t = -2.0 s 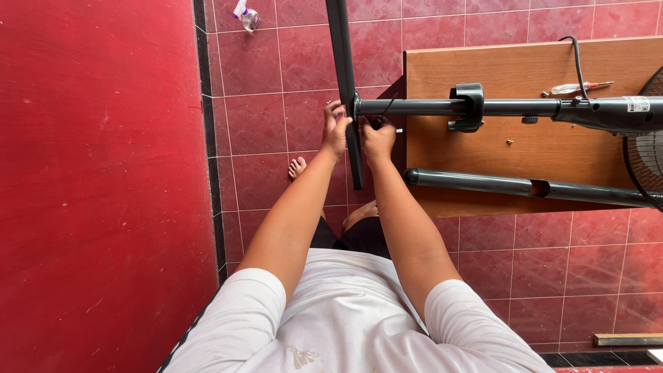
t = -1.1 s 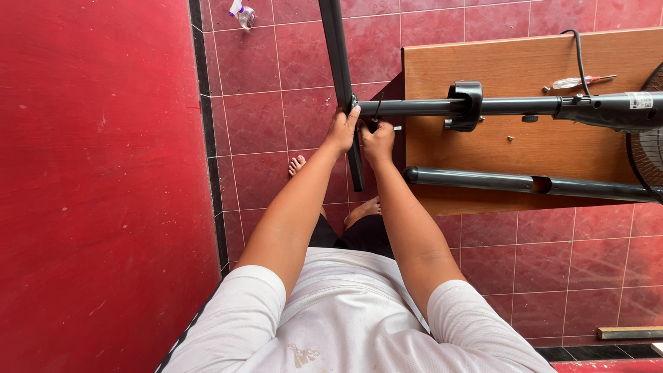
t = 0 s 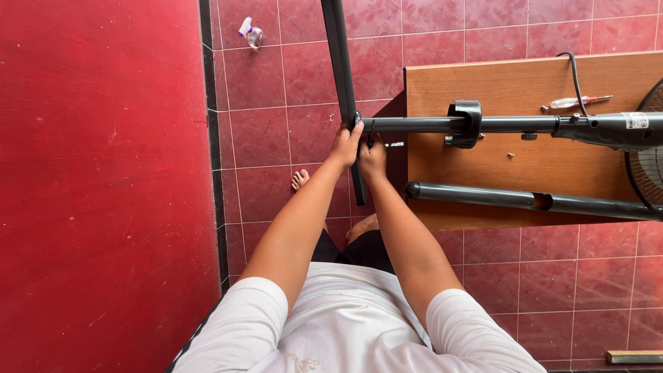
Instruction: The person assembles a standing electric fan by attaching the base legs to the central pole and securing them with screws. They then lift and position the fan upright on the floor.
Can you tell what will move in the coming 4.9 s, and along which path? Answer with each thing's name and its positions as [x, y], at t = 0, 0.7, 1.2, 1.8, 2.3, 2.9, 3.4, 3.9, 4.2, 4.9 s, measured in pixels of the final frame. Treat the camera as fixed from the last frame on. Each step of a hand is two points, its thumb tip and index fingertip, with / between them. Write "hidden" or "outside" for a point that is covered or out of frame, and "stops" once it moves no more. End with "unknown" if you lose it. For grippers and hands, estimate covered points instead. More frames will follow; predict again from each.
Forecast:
left hand: [360, 124]/[356, 121] [360, 124]/[357, 123] [361, 124]/[357, 123] [363, 136]/[355, 136] stops

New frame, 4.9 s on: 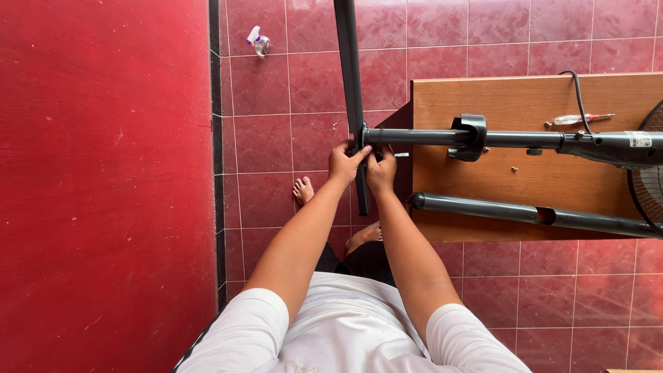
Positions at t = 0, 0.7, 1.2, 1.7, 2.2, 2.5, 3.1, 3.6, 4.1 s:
black standing fan: [592, 146] [592, 146] [592, 146] [592, 146] [592, 146] [592, 146] [592, 146] [570, 144] [565, 143]
dark gray base leg: [355, 119] [355, 118] [356, 113] [356, 115] [355, 114] [354, 116] [352, 117] [341, 121] [338, 121]
left hand: [369, 148]/[363, 146] [370, 146]/[365, 147] [363, 145]/[361, 141] [363, 145]/[361, 141] [362, 146]/[360, 142] [362, 147]/[359, 144] [360, 148]/[356, 145] [350, 149]/[348, 147] [348, 149]/[345, 145]
right hand: [370, 148]/[370, 141] [371, 150]/[373, 149] [385, 169]/[386, 159] [387, 170]/[385, 154] [392, 172]/[387, 156] [391, 173]/[385, 159] [392, 174]/[384, 157] [381, 162]/[382, 157] [383, 158]/[384, 153]

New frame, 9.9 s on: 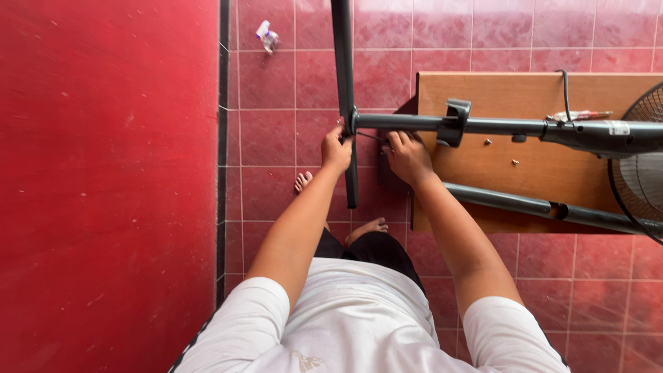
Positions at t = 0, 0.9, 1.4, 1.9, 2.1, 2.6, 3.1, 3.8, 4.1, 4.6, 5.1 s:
black standing fan: [573, 133] [570, 136] [568, 136] [567, 136] [568, 137] [561, 141] [557, 139] [429, 135] stops
notched gray base leg: [558, 211] [558, 211] [558, 211] [558, 211] [558, 211] [558, 211] [561, 211] [510, 247] [492, 251] [364, 258] [311, 183]
black hand tool with thin shaft: [378, 138] [378, 139] [377, 139] [378, 142] [379, 144] [390, 150] hidden hidden hidden hidden [342, 214]
left hand: [353, 134]/[351, 130] [353, 137]/[351, 134] [352, 136]/[350, 132] [352, 140]/[350, 136] [354, 142]/[350, 138] [352, 146]/[349, 142] [372, 167]/[352, 143] [446, 257]/[466, 238] [429, 259]/[444, 243] [302, 256]/[319, 249] [280, 170]/[293, 161]
right hand: [387, 147]/[390, 139] [391, 146]/[390, 138] [388, 148]/[389, 139] [390, 148]/[389, 142] [390, 150]/[390, 142] [405, 158]/[403, 152] [451, 205]/[461, 177] [412, 252]/[409, 234] [439, 287]/[447, 280] [400, 273]/[410, 257] [320, 190]/[326, 195]

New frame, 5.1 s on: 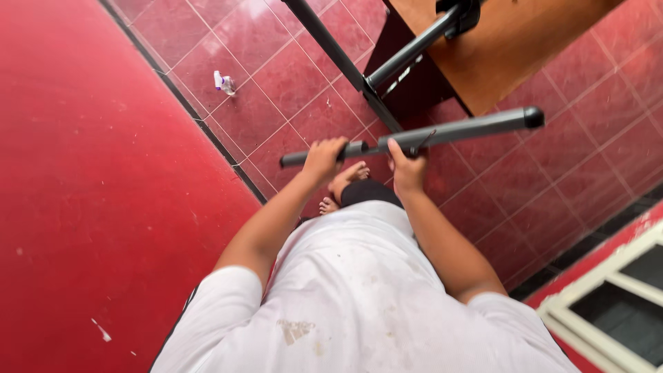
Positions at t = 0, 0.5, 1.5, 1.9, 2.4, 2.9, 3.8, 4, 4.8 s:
black standing fan: [430, 36] [430, 36] [430, 36] [430, 36] [441, 33] [442, 41] [452, 31] [454, 24] [453, 22]
dark gray base leg: [352, 73] [352, 73] [352, 73] [352, 73] [353, 75] [361, 77] [378, 57] [378, 49] [381, 44]
notched gray base leg: [373, 147] [354, 108] [358, 85] [360, 82] [362, 90] [370, 93] [393, 89] [391, 82] [394, 88]
black hand tool with thin shaft: [423, 144] [393, 115] [368, 124] [374, 122] [365, 128] [373, 131] [394, 126] [395, 118] [396, 118]
left hand: [341, 158]/[346, 143] [329, 112]/[313, 91] [316, 103]/[319, 90] [341, 80]/[366, 48] [353, 76]/[374, 75] [365, 83]/[383, 84] [378, 60]/[404, 66] [379, 54]/[409, 54] [380, 56]/[405, 57]
right hand: [391, 142]/[397, 142] [373, 106]/[379, 113] [365, 101]/[366, 110] [375, 101]/[374, 110] [375, 112]/[378, 121] [382, 112]/[384, 122] [407, 101]/[408, 115] [412, 89]/[409, 103] [410, 87]/[408, 104]

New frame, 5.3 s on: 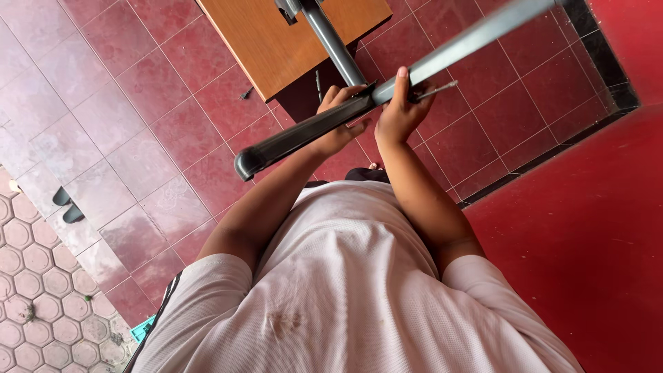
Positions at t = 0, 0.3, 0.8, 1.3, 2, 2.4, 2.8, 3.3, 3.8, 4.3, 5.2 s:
black standing fan: [325, 31] [321, 28] [297, 0] outside outside outside outside outside outside stops
dark gray base leg: [346, 111] [346, 112] [343, 124] [329, 148] [323, 152] [325, 150] [324, 139] [331, 138] [330, 138] [329, 135] [331, 141]
notched gray base leg: [379, 95] [376, 93] [366, 104] [348, 129] [339, 133] [345, 131] [336, 123] [339, 125] [340, 123] [339, 121] [343, 124]
black hand tool with thin shaft: [429, 93] [422, 83] [399, 122] [376, 125] [354, 127] [357, 125] [351, 114] [355, 117] stops
left hand: [366, 123]/[365, 88] [360, 113]/[366, 99] [356, 123]/[361, 105] [339, 141]/[340, 121] [326, 142]/[319, 113] [317, 146]/[326, 114] [229, 5]/outside outside outside outside [280, 114]/[283, 110]
right hand: [407, 69]/[412, 77] [397, 65]/[405, 67] [377, 128]/[383, 138] [328, 118]/[334, 117] [336, 122]/[340, 121] [340, 124]/[343, 120] [332, 114]/[334, 114] [336, 116]/[341, 112] stops

